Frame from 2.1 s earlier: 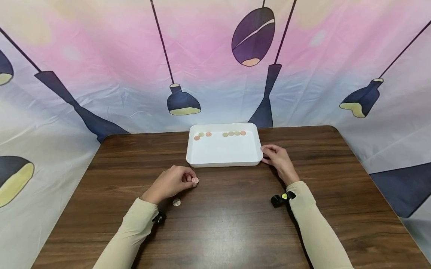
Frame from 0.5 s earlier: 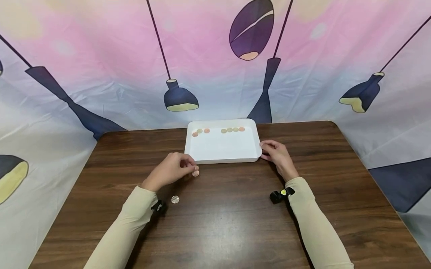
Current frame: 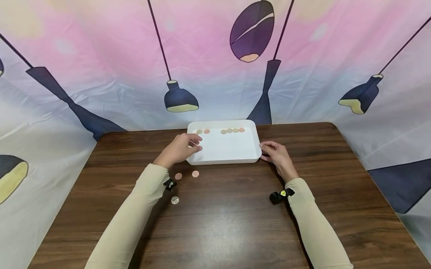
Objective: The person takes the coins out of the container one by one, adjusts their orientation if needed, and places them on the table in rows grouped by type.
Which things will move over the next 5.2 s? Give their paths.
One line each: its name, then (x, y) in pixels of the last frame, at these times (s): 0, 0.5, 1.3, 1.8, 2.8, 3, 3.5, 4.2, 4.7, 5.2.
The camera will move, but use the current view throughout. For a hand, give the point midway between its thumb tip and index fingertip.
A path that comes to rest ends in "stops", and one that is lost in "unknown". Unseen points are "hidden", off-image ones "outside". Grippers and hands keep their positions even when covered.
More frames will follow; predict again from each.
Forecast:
left hand: (196, 145) (199, 148) (210, 150) (213, 147) (212, 148) (211, 148) (212, 151) (209, 154) (209, 166) (215, 175)

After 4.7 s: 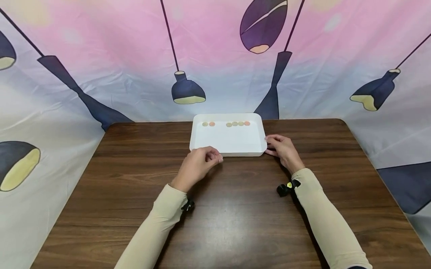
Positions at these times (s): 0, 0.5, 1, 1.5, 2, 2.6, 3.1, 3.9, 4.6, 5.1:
left hand: (215, 160) (221, 168) (220, 166) (219, 166) (217, 167) (207, 155) (183, 139) (191, 154) (184, 137) (185, 139)

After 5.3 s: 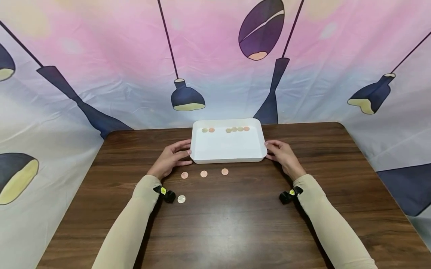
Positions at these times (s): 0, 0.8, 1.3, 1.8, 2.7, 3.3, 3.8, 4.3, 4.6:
pale gold coin: (240, 129) (241, 129) (235, 137) (229, 145) stops
right hand: (260, 143) (234, 132) (226, 143) (225, 146) (224, 148) stops

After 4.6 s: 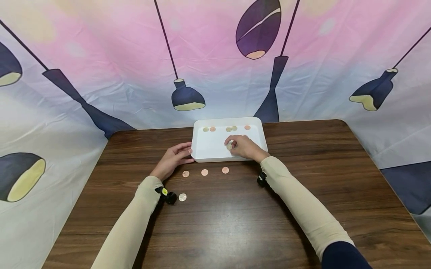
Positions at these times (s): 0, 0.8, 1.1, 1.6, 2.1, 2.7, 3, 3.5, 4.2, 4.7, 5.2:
pale gold coin: (230, 146) (227, 144) (219, 161) (208, 191) (202, 194) stops
pale gold coin: (234, 129) (234, 129) (234, 129) (234, 129) (234, 129) (234, 129) (234, 129) (234, 129) (234, 128) (234, 133) (231, 141)
right hand: (223, 148) (220, 146) (213, 164) (202, 193) (195, 196) (198, 197) (200, 190) (226, 145) (228, 137) (227, 140) (227, 142)

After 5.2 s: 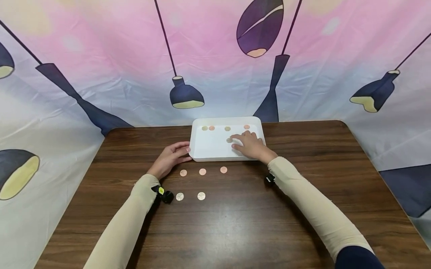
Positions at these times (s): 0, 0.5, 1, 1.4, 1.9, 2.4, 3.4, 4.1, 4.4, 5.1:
pale gold coin: (230, 140) (229, 140) (229, 140) (231, 142) (231, 142) (231, 142) (234, 161) (226, 193) stops
right hand: (226, 141) (226, 140) (224, 142) (225, 145) (223, 143) (227, 144) (227, 163) (221, 196) stops

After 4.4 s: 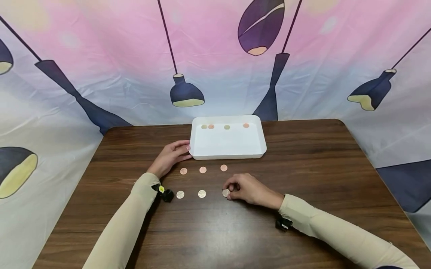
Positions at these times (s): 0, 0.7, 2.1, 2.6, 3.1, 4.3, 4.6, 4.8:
pale gold coin: (227, 127) (227, 127) (227, 127) (227, 127) (227, 128) (227, 143) stops
right hand: (220, 196) (219, 196) (225, 156) (227, 136) (221, 132) (225, 143) stops

